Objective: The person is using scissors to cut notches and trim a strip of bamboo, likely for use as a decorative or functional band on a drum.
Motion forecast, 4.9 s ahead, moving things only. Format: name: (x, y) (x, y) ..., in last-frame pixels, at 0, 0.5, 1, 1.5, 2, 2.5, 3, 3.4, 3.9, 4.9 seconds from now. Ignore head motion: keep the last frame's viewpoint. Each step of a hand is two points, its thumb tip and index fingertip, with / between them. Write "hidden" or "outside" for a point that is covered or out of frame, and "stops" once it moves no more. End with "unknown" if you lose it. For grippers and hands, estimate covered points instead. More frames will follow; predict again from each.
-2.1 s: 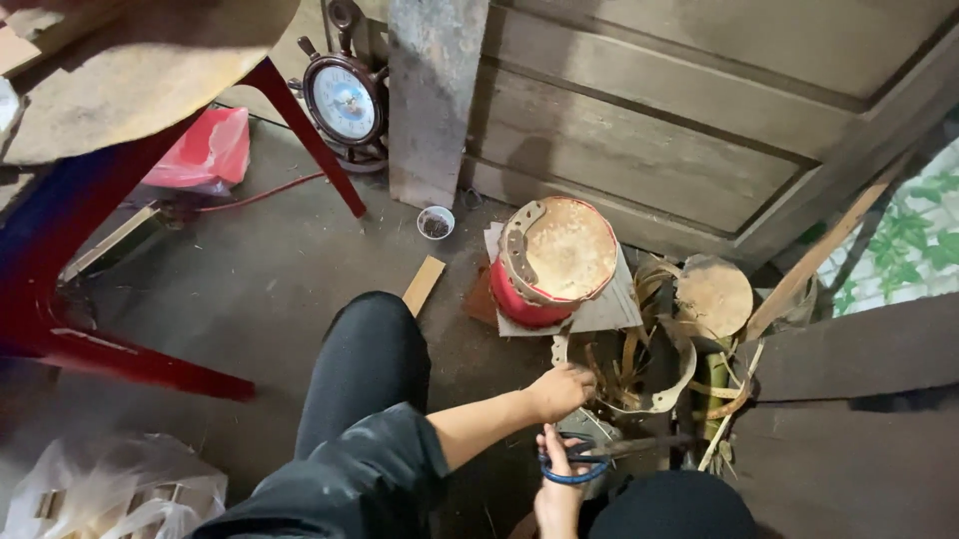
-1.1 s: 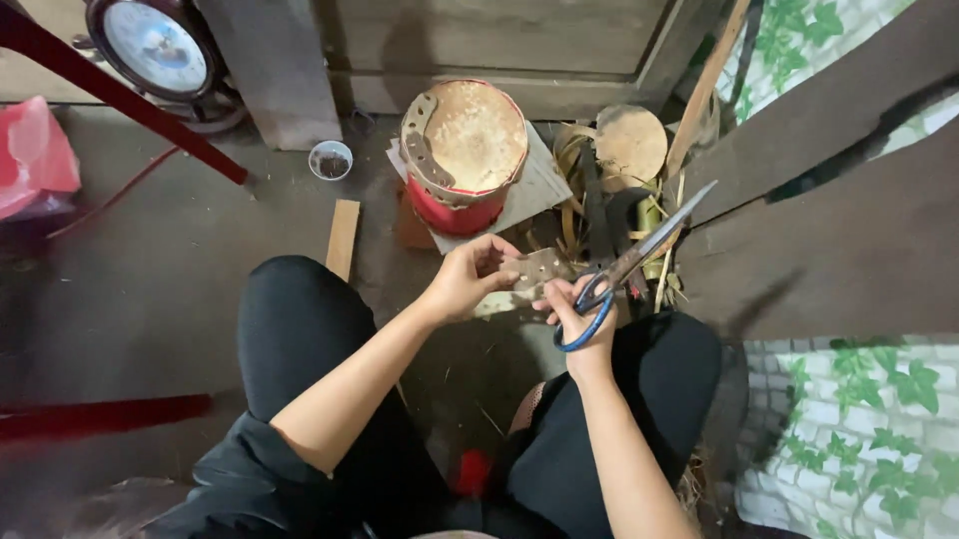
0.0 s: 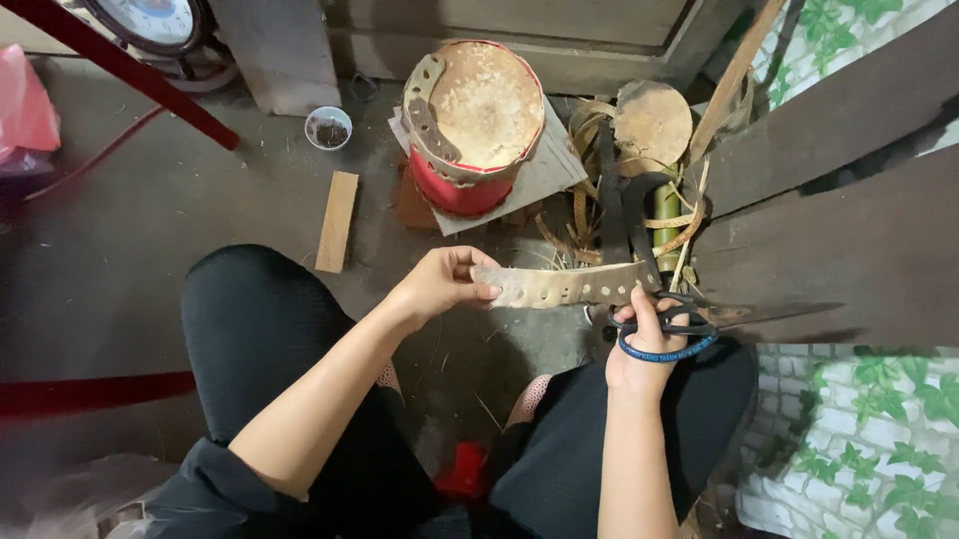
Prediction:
blue-handled scissors: (704, 319) (693, 323) (706, 325) (714, 328) (683, 322) (539, 396) (536, 372) (536, 365) (549, 360) (553, 370)
long perforated tan strip: (562, 286) (569, 287) (569, 288) (575, 281) (566, 296) (541, 272) (528, 294) (531, 290) (539, 292) (553, 300)
left hand: (499, 294)/(496, 271) (481, 294)/(476, 274) (497, 290)/(503, 258) (494, 272)/(512, 248) (518, 316)/(508, 296) (502, 274)/(503, 281) (506, 275)/(503, 288) (506, 277)/(507, 290) (507, 277)/(505, 292) (510, 294)/(505, 305)
right hand: (641, 285)/(662, 306) (621, 295)/(647, 314) (648, 298)/(666, 322) (652, 299)/(673, 324) (619, 303)/(640, 324) (553, 423)/(512, 426) (542, 387)/(512, 389) (542, 379)/(512, 382) (556, 377)/(520, 379) (547, 380)/(535, 386)

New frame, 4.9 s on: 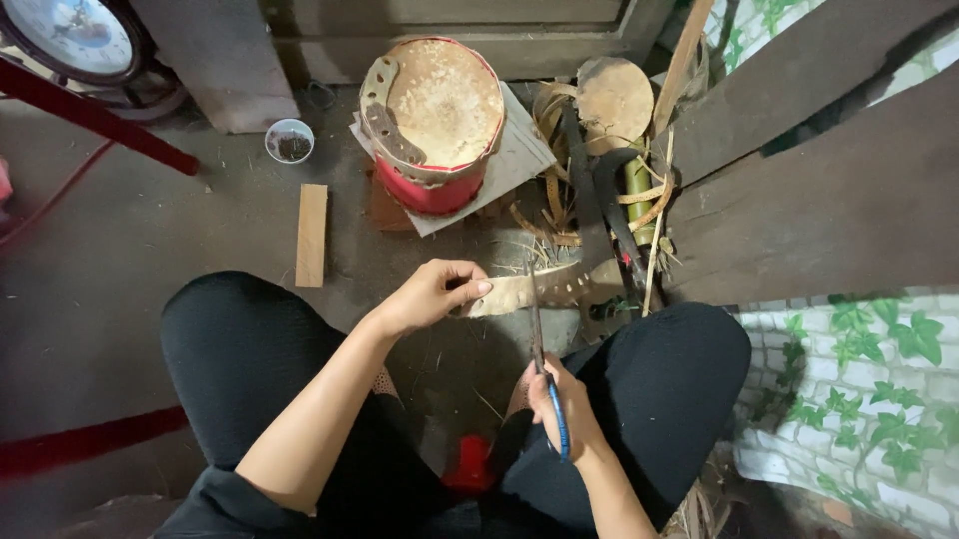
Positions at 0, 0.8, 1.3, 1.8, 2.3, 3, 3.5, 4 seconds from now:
long perforated tan strip: (532, 290) (534, 293) (535, 295) (537, 292) (542, 303) (564, 300) (570, 309) (550, 290)
left hand: (488, 289)/(485, 301) (494, 293)/(491, 303) (496, 296)/(493, 306) (503, 292)/(493, 308) (510, 304)/(502, 317) (523, 305)/(510, 319) stops
right hand: (534, 370)/(524, 377) (550, 381)/(531, 397) (554, 382)/(524, 390) (528, 381)/(529, 406) (538, 376)/(517, 401) (539, 381)/(523, 401) (547, 384)/(527, 405) (548, 374)/(527, 404)

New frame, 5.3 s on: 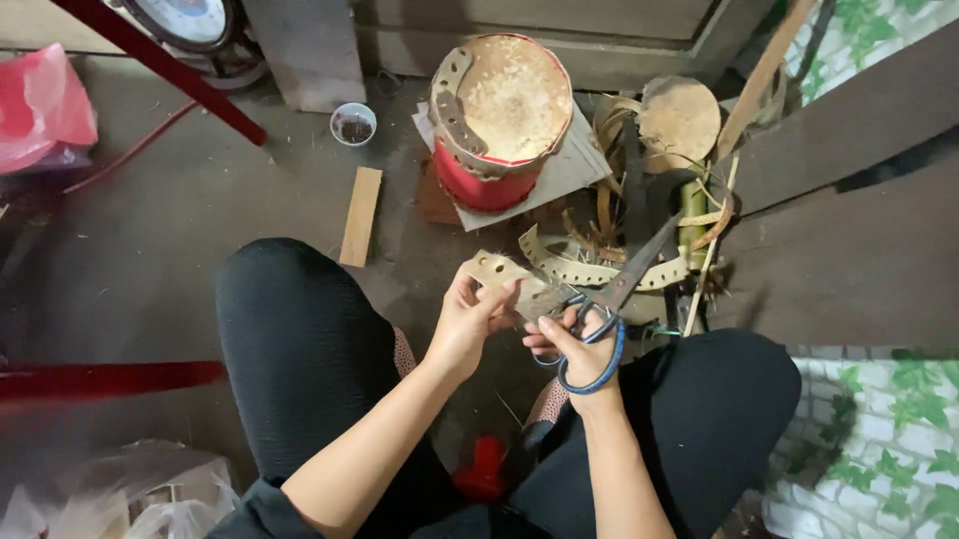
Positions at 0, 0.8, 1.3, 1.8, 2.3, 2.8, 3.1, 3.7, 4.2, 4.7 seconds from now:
blue-handled scissors: (611, 299) (604, 307) (573, 303) (539, 326) (517, 337) (542, 326) (538, 335) (517, 341) stops
short perforated tan strip piece: (512, 283) (523, 303) (478, 272) (472, 263) (466, 262) (464, 267) (452, 251) (457, 259) (461, 265) (466, 265)
left hand: (512, 285)/(497, 266) (516, 296)/(513, 276) (466, 275)/(476, 286) (460, 267)/(469, 276) (460, 268)/(472, 278) (454, 269)/(464, 272) (451, 263)/(449, 258) (473, 276)/(457, 259) (482, 279)/(457, 258) (489, 283)/(464, 270)
right hand: (544, 320)/(567, 325) (537, 329)/(557, 332) (535, 322)/(540, 343) (522, 336)/(522, 369) (516, 348)/(515, 384) (538, 340)/(531, 368) (545, 345)/(522, 373) (529, 365)/(496, 381) (529, 361)/(491, 371) (528, 367)/(503, 379)

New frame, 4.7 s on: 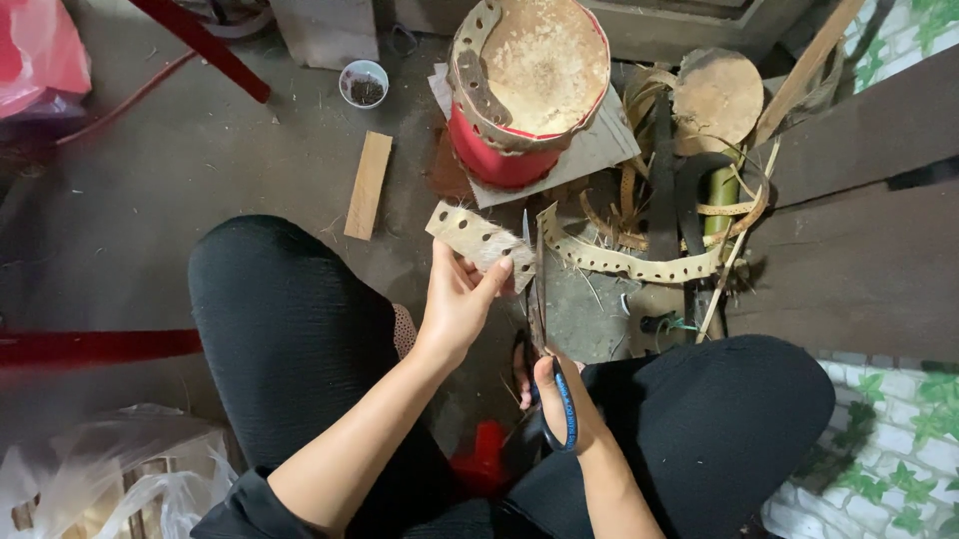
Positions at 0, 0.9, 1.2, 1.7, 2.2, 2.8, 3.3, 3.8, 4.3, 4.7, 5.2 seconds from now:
short perforated tan strip piece: (481, 244) (491, 250) (490, 250) (499, 253) (507, 260) (502, 254) (461, 228) (475, 239) (473, 235) (488, 248) (487, 249)
left hand: (505, 265)/(478, 248) (512, 278)/(494, 246) (512, 276)/(492, 248) (510, 285)/(496, 245) (525, 290)/(509, 256) (523, 273)/(500, 246) (491, 245)/(457, 214) (489, 254)/(467, 225) (491, 251)/(470, 225) (508, 260)/(486, 237) (508, 273)/(493, 247)
right hand: (542, 357)/(512, 366) (535, 365)/(517, 330) (531, 366)/(517, 371) (530, 364)/(522, 382) (557, 365)/(521, 365) (563, 352)/(511, 373) (549, 364)/(509, 386) (555, 364)/(517, 354) (564, 375)/(526, 389) (569, 371)/(530, 383) (552, 381)/(530, 396)

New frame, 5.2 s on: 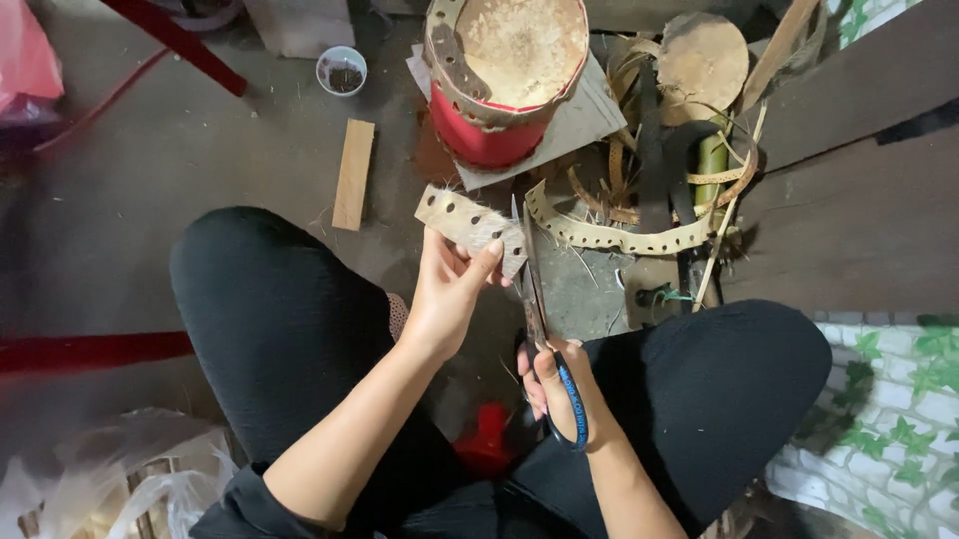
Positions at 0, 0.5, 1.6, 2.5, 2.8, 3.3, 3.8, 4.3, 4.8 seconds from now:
blue-handled scissors: (536, 320) (538, 315) (536, 314) (535, 312) (531, 315) (538, 316) (518, 326) (534, 315) (520, 325)
short perforated tan strip piece: (472, 228) (475, 229) (471, 218) (476, 221) (473, 223) (487, 234) (396, 181) (424, 192) (435, 199)
left hand: (494, 251)/(478, 226) (499, 248)/(475, 221) (487, 239)/(478, 212) (500, 254)/(484, 219) (495, 254)/(485, 223) (504, 261)/(497, 229) (427, 202)/(435, 201) (447, 211)/(449, 215) (460, 219)/(465, 217)
right hand: (543, 356)/(523, 373) (538, 338)/(525, 363) (566, 333)/(515, 362) (541, 343)/(532, 368) (550, 342)/(520, 364) (548, 340)/(519, 366) (532, 358)/(500, 351) (519, 351)/(531, 356) (535, 358)/(508, 372)

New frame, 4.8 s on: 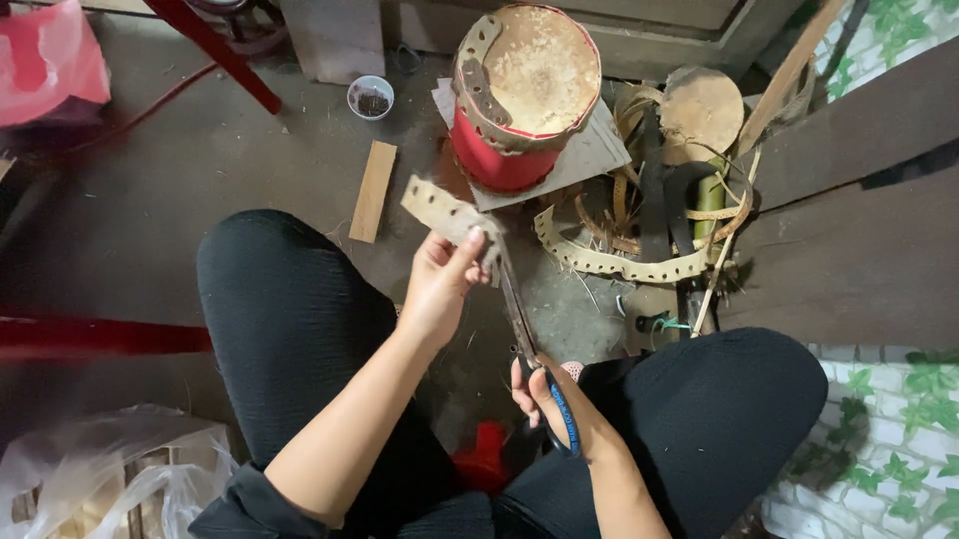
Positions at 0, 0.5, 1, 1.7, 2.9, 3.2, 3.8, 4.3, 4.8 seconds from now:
blue-handled scissors: (526, 341) (538, 335) (537, 331) (547, 342) (538, 335) (542, 328) (613, 311) (628, 317) (634, 317)
short perforated tan strip piece: (453, 219) (481, 234) (485, 233) (499, 237) (489, 256) (499, 254) (500, 261) (525, 285) (546, 310)
left hand: (475, 238)/(479, 237) (507, 258)/(511, 250) (510, 259)/(512, 251) (527, 266)/(523, 267) (515, 267)/(511, 284) (525, 270)/(522, 302) (524, 272)/(528, 290) (509, 288)/(520, 278) (511, 295)/(536, 251)
right hand: (540, 373)/(512, 388) (564, 362)/(512, 380) (549, 362)/(525, 386) (535, 363)/(526, 357) (531, 355)/(525, 379) (548, 349)/(520, 379) (619, 325)/(571, 349) (598, 318)/(588, 345) (568, 333)/(588, 338)

